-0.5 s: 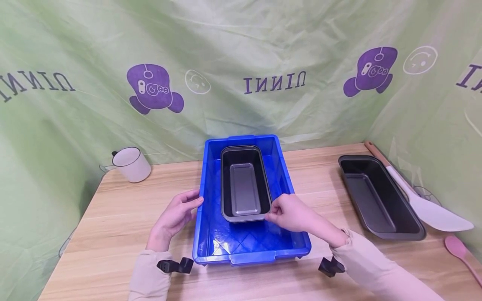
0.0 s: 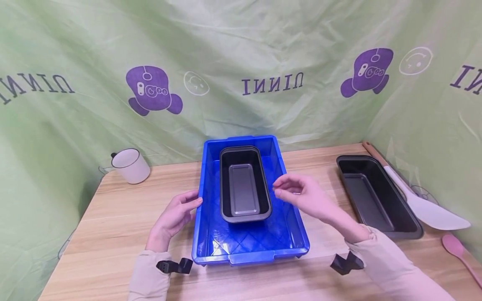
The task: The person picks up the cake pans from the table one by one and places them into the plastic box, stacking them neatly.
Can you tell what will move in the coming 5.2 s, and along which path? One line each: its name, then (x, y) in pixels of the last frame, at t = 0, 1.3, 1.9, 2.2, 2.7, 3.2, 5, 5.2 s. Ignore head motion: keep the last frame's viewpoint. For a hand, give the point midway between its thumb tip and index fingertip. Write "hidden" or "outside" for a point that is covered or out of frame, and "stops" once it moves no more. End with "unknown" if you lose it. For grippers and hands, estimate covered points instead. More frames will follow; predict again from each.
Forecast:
dark metal loaf cake pan: (376, 197) (376, 197) (376, 197) (376, 197) (377, 196) (376, 196) (357, 176) (348, 165)
right hand: (277, 191) (380, 189) (417, 212) unknown

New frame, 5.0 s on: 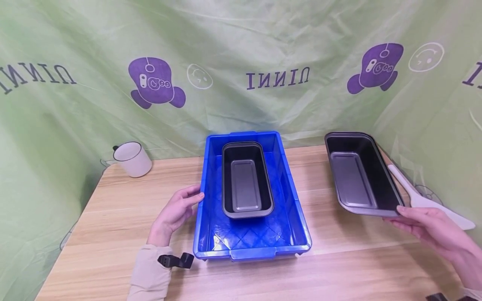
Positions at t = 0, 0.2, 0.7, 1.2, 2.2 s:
dark metal loaf cake pan: (363, 175) (354, 163) (323, 143) (292, 140) hidden
right hand: (398, 211) (389, 201) (357, 181) (327, 176) unknown

